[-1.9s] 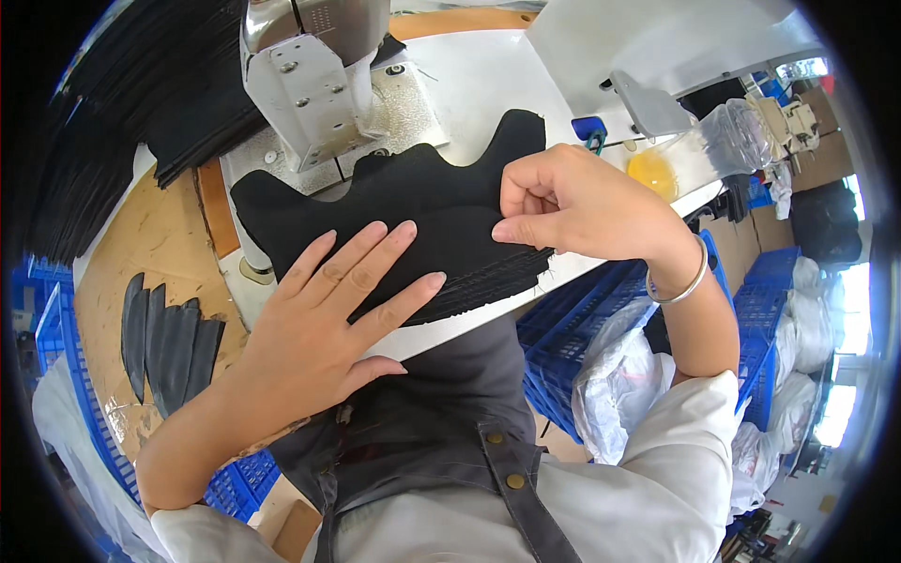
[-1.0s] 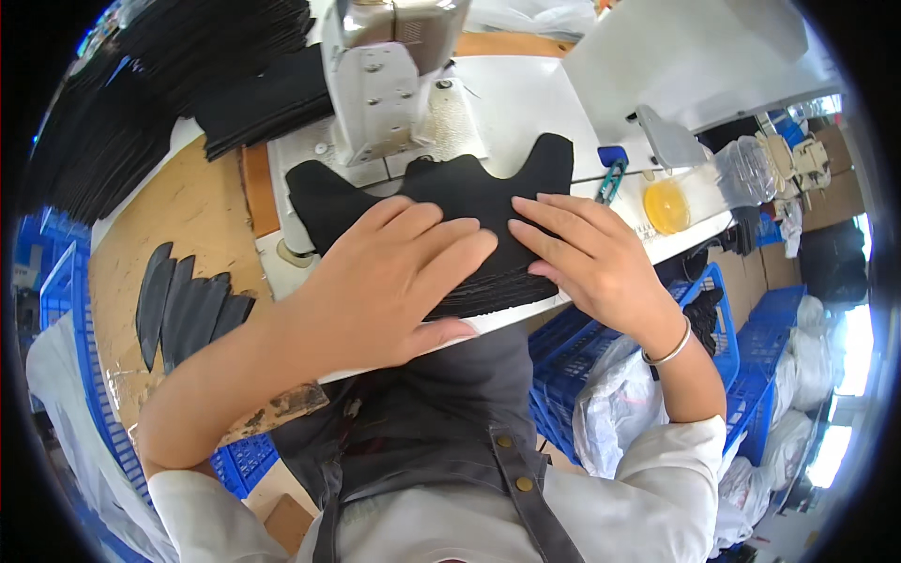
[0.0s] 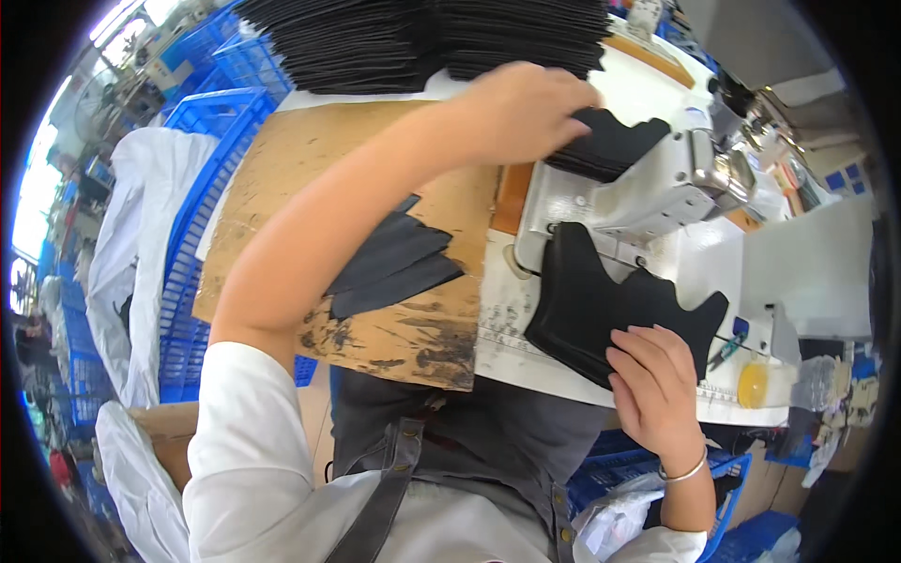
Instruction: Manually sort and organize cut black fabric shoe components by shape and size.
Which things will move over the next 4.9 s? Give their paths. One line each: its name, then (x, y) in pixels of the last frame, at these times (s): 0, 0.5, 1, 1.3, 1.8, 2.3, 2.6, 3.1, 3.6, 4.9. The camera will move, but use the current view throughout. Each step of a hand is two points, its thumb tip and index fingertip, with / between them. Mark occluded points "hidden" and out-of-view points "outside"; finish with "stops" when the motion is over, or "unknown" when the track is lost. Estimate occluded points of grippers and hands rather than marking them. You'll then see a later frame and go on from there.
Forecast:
large black notched fabric panel: (602, 141) (563, 131) stops
small black half-moon fabric piece: (398, 286) (398, 286) (398, 286) (389, 296) (375, 295) (378, 293) (324, 248) (206, 259) (403, 312) (625, 312)
left hand: (569, 130)/(579, 103) (399, 228)/(400, 212) (432, 271)/(413, 233) (433, 276)/(398, 251) (396, 248)/(381, 245) (400, 256)/(384, 261) (290, 224)/(292, 238) (183, 236)/(196, 237) (402, 289)/(392, 279) (525, 258)/(538, 228)
right hand: (615, 377)/(613, 352) (458, 256)/(452, 230) (460, 244)/(443, 218) (426, 246)/(415, 222) (422, 239)/(413, 223) (433, 253)/(414, 236) (450, 251)/(426, 238) (426, 251)/(422, 238) (382, 273)/(422, 292) (625, 337)/(624, 322)

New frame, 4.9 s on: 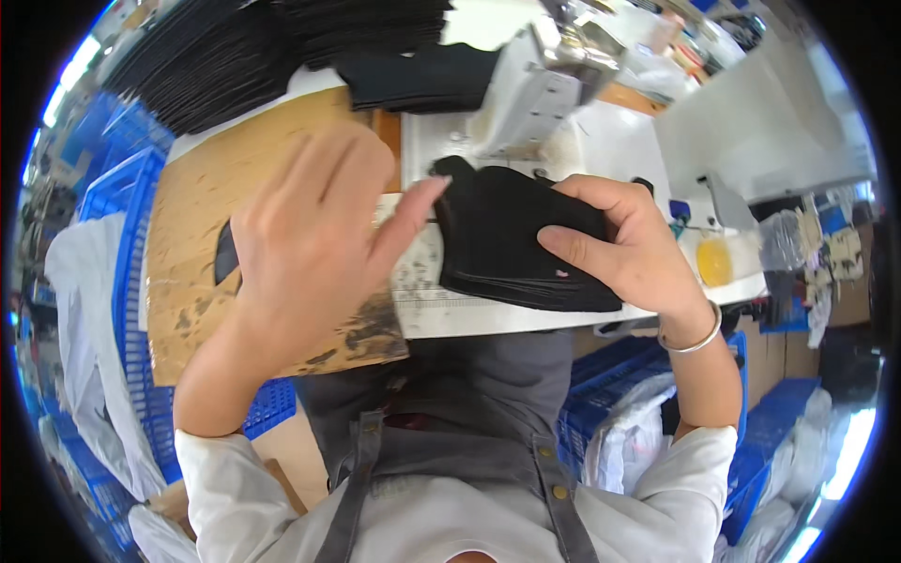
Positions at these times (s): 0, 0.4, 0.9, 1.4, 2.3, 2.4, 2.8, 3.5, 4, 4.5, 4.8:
large black notched fabric panel: (535, 253) (535, 253) (535, 253) (535, 253) (535, 253) (535, 253) (535, 253) (535, 253) (573, 235) (363, 45) (445, 69)
small black half-moon fabric piece: (524, 225) (571, 242) (570, 248) (559, 250) (583, 258) (581, 257) (592, 261) (592, 261) (608, 264) hidden hidden
left hand: (397, 207)/(388, 172) (557, 259)/(521, 245) (551, 264)/(511, 241) (531, 263)/(496, 236) (555, 327)/(592, 223) (554, 337)/(590, 229) (538, 347)/(593, 271) (527, 341)/(594, 290) (548, 318)/(603, 251) (273, 97)/(302, 44) (428, 77)/(443, 44)
right hand: (536, 252)/(531, 237) (578, 265)/(590, 248) (575, 268)/(588, 245) (573, 280)/(582, 240) (575, 281)/(604, 250) (589, 272)/(619, 252) (611, 267)/(633, 263) (619, 271)/(656, 258) (651, 261)/(677, 222) (589, 274)/(616, 273) (554, 295)/(577, 292)

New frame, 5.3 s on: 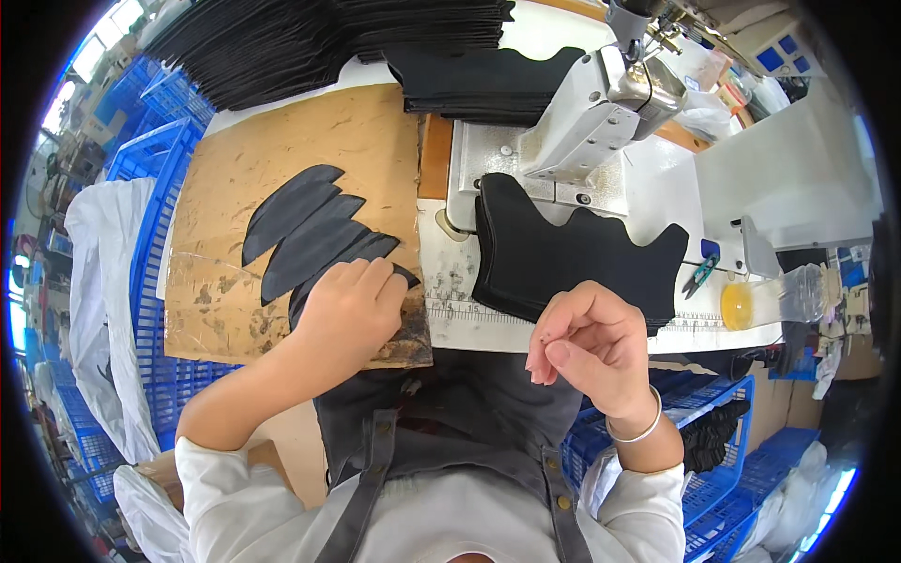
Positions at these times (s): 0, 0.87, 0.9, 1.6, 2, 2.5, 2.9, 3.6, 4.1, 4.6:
small black half-moon fabric piece: (359, 293) (149, 310) (136, 310) (535, 259) (594, 282) (596, 288) (594, 288) (587, 289) (602, 294) (602, 294)
left hand: (392, 310)/(387, 299) (118, 318)/(119, 303) (110, 325)/(111, 308) (484, 251)/(486, 219) (581, 287)/(552, 266) (580, 298)/(554, 263) (581, 297)/(555, 259) (547, 295)/(528, 270) (560, 363)/(614, 276) (554, 370)/(617, 316)
right hand: (550, 345)/(549, 338) (403, 246)/(371, 216) (397, 241)/(367, 214) (559, 302)/(561, 299) (609, 307)/(631, 313) (613, 311)/(632, 311) (610, 312)/(635, 313) (602, 318)/(641, 310) (638, 302)/(661, 312) (641, 308)/(656, 311)

